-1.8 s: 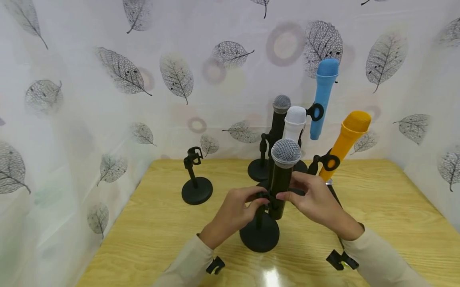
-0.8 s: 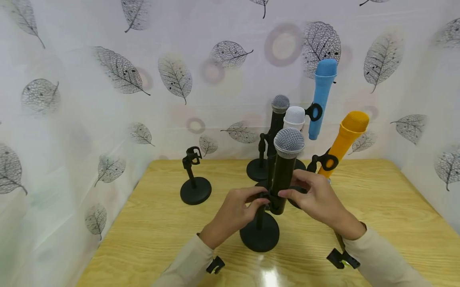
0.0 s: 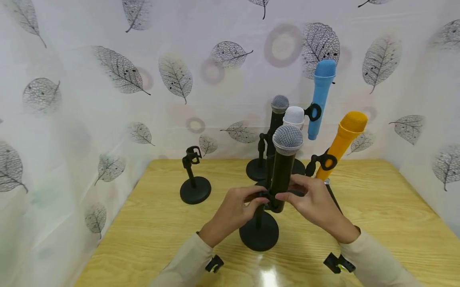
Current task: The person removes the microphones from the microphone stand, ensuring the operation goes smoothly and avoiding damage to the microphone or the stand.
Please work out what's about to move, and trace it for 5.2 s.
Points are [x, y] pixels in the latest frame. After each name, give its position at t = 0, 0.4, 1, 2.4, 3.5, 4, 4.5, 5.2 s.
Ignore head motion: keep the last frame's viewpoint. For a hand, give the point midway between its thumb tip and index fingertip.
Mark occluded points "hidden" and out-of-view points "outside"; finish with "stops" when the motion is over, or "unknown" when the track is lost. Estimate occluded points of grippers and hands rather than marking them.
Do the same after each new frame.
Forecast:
black microphone with silver mesh head: [282, 170] [285, 167] [284, 167] [290, 155] [309, 135] [335, 128] [339, 157] [350, 200]
black microphone stand with ring clip: [259, 223] [259, 223] [259, 223] [260, 224] [259, 224] [255, 223] [238, 222] [212, 219]
left hand: [270, 197] [270, 198] [270, 198] [270, 198] [271, 199] [263, 198] [243, 198] [213, 194]
right hand: [275, 190] [278, 188] [276, 189] [281, 181] [295, 172] [316, 167] [330, 186] [354, 219]

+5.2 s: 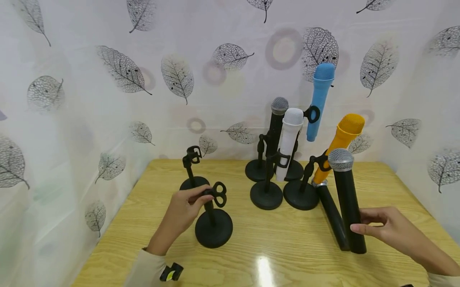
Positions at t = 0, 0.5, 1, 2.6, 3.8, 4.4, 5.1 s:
black microphone with silver mesh head: [348, 200] [355, 222] [362, 224] [347, 212] [341, 190] stops
black microphone stand with ring clip: [212, 218] [200, 216] [190, 215] [180, 212] stops
left hand: [213, 193] [198, 192] [186, 189] [170, 191] [255, 193] [270, 161] [275, 158]
right hand: [351, 219] [367, 236] [372, 237] [355, 222] [344, 219] [317, 215] [294, 195]

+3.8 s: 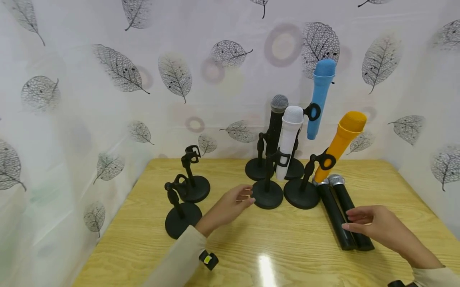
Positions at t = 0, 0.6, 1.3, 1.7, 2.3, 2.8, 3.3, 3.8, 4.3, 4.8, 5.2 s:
white microphone: [287, 142] [287, 142] [287, 143] [286, 145] [285, 152] [282, 159] [279, 164] [278, 165] stops
black microphone stand with slotted clip: [267, 183] [267, 185] [267, 185] [266, 190] [264, 197] [261, 203] [258, 210] stops
left hand: [254, 193] [270, 160] [275, 157] [274, 162] [272, 170] [270, 177] [266, 183] stops
right hand: [345, 219] [318, 215] [294, 195] [290, 187] [287, 175] [280, 169] [276, 171] stops

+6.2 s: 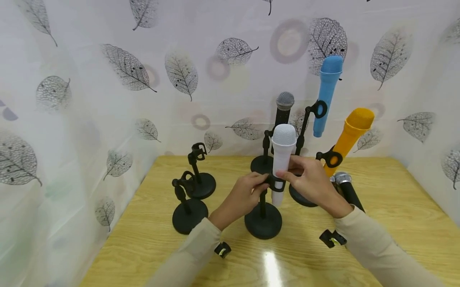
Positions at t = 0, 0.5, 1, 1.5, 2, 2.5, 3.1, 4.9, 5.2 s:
white microphone: [281, 164] [281, 164] [282, 161] [282, 162] [281, 161] [282, 160] [284, 156] hidden [325, 117]

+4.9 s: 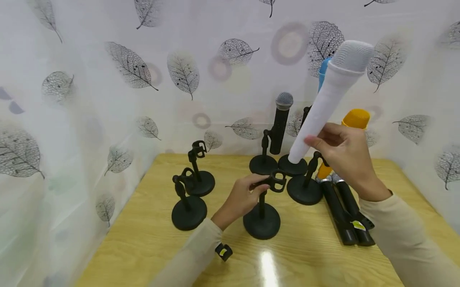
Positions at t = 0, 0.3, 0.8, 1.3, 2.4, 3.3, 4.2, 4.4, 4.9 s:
white microphone: hidden [325, 118] [337, 131] [355, 151] [373, 202] [379, 208] [367, 204] [367, 204] [364, 200]
black microphone stand with slotted clip: [262, 210] [262, 210] [263, 209] [257, 203] [242, 183] [237, 174] [235, 172] [235, 171] [233, 168]
left hand: [271, 183] [270, 182] [270, 189] [262, 183] [242, 161] [235, 152] [233, 149] [232, 152] [242, 173]

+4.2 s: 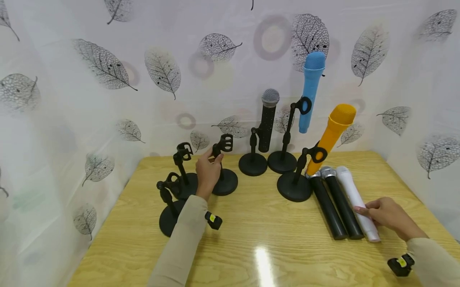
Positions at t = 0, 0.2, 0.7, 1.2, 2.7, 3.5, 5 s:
black microphone with grey mesh head: [267, 120] [267, 120] [267, 120] [267, 120] [268, 126] [270, 143] [266, 164]
short black microphone stand: [253, 154] [253, 154] [253, 154] [253, 154] [255, 164] [254, 180] [248, 203]
left hand: [220, 149] [219, 152] [230, 174] [253, 157] [258, 147] [259, 166] [254, 188]
right hand: [360, 209] [360, 208] [371, 202] [338, 206] [274, 202] [275, 194] [264, 174]

